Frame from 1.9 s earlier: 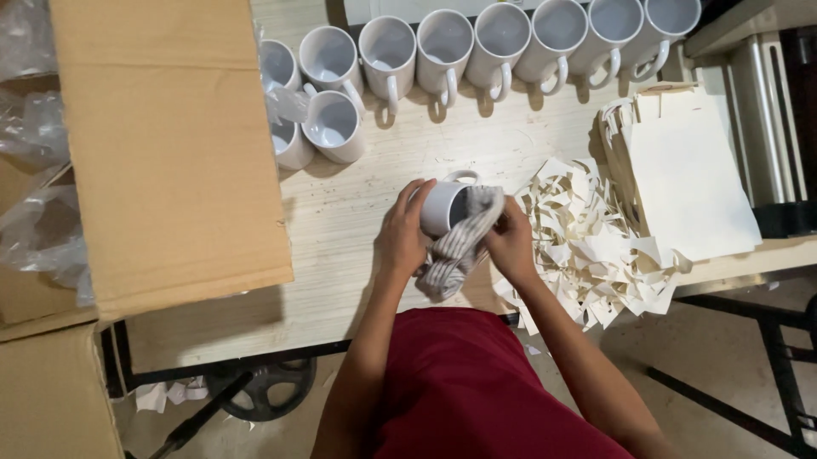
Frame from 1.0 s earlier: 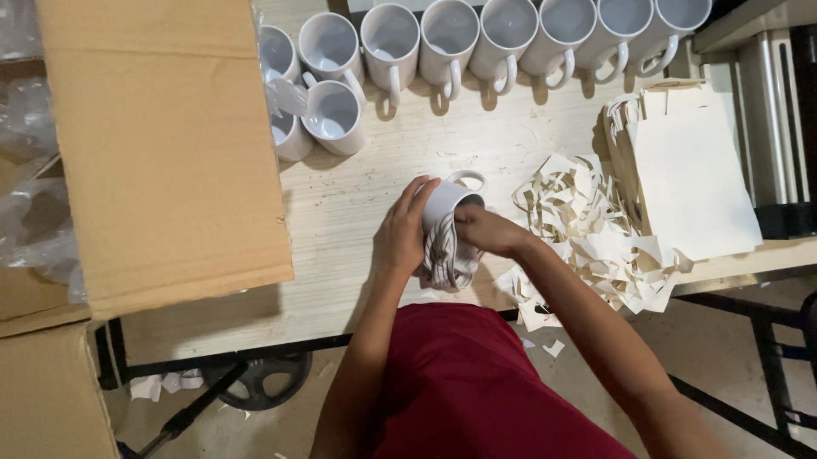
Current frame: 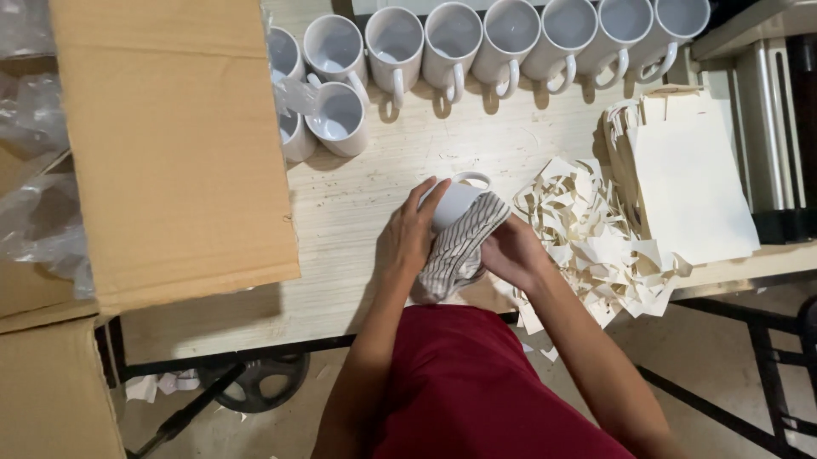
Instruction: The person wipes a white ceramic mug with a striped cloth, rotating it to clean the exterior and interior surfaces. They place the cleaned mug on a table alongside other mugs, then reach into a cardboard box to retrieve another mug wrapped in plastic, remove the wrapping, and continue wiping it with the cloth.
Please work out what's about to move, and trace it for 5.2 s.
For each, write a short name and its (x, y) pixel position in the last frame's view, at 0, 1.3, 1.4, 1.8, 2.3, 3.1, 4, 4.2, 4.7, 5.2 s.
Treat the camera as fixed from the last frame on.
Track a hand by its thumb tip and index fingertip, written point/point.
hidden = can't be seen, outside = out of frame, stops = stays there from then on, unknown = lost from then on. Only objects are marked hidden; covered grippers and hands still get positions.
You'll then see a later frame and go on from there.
striped cloth: (462, 245) (491, 222) (503, 213) (464, 199) (469, 185) (483, 254) (457, 233) (465, 245) (494, 193) (483, 240)
left hand: (426, 229)/(444, 178) (433, 214)/(446, 168) (440, 229)/(450, 171) (443, 223)/(442, 174) (431, 222)/(441, 178) (432, 224)/(455, 181) (414, 217)/(434, 174) (427, 230)/(446, 175) (440, 228)/(445, 173) (424, 229)/(454, 179)
right hand: (481, 212)/(458, 208) (526, 196)/(507, 191) (506, 204)/(504, 187) (466, 206)/(459, 191) (466, 203)/(461, 182) (484, 207)/(500, 197) (474, 189)/(445, 189) (454, 213)/(447, 193) (448, 229)/(429, 209) (459, 219)/(447, 199)

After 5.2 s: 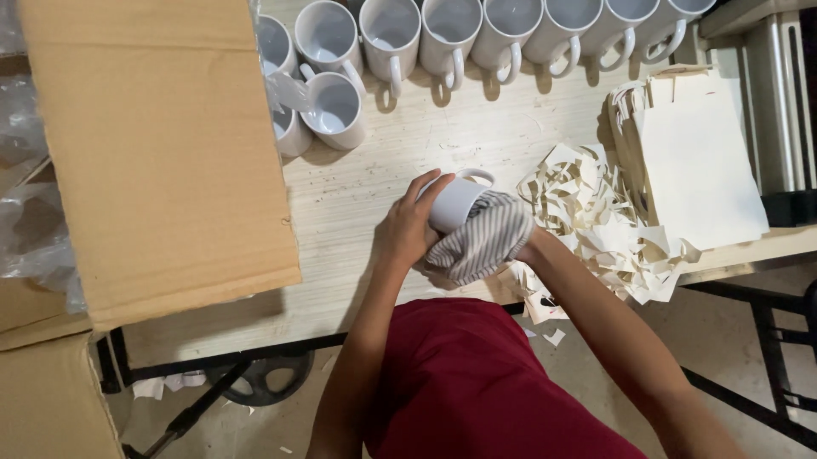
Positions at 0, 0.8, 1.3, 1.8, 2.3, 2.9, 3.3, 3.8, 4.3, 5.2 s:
white ceramic mug: (456, 203) (444, 203) (442, 203) (444, 201) (419, 198) (391, 205) (424, 204) (474, 206) (458, 190) (428, 191)
striped cloth: (483, 238) (481, 238) (498, 191) (468, 230) (534, 226) (435, 255) (456, 234) (480, 274) (477, 219) (467, 203)
left hand: (422, 228)/(452, 177) (424, 224)/(440, 172) (431, 237)/(444, 172) (415, 219)/(441, 169) (435, 233)/(402, 177) (343, 202)/(384, 180) (388, 210)/(403, 178) (429, 218)/(402, 172) (400, 218)/(418, 226) (424, 238)/(430, 229)
right hand: (458, 217)/(446, 196) (474, 237)/(454, 197) (461, 227)/(453, 212) (443, 220)/(431, 200) (557, 192)/(531, 185) (428, 296)/(422, 250) (429, 251)/(452, 199) (492, 182)/(467, 172) (444, 230)/(479, 186) (468, 177)/(462, 149)

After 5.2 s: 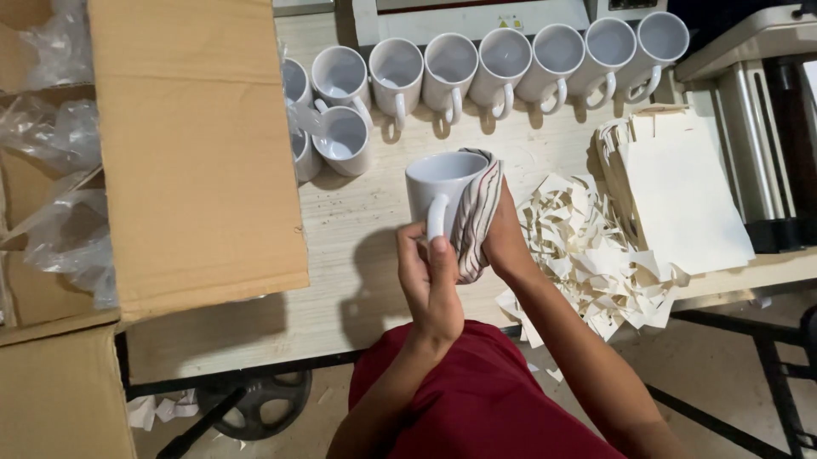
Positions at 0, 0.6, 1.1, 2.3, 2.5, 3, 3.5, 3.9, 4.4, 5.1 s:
white ceramic mug: (443, 198) (446, 213) (443, 211) (446, 203) (448, 205) (434, 214) (430, 229) (436, 229) (424, 240) (462, 232)
striped cloth: (477, 214) (486, 236) (471, 227) (460, 236) (473, 228) (464, 242) (482, 238) (470, 237) (482, 240) (487, 264)
left hand: (439, 240)/(445, 233) (405, 211)/(390, 201) (391, 204)/(403, 203) (389, 207)/(395, 204) (395, 210)/(399, 205) (371, 209)/(385, 210) (377, 212)/(395, 199) (378, 211)/(395, 200) (381, 210)/(405, 200) (404, 201)/(387, 184)
right hand: (478, 189)/(472, 165) (480, 196)/(460, 190) (480, 207)/(477, 181) (443, 230)/(476, 178) (495, 199)/(485, 183) (440, 250)/(465, 181) (481, 219)/(467, 213) (448, 238)/(467, 178) (453, 264)/(467, 192) (483, 224)/(469, 209)

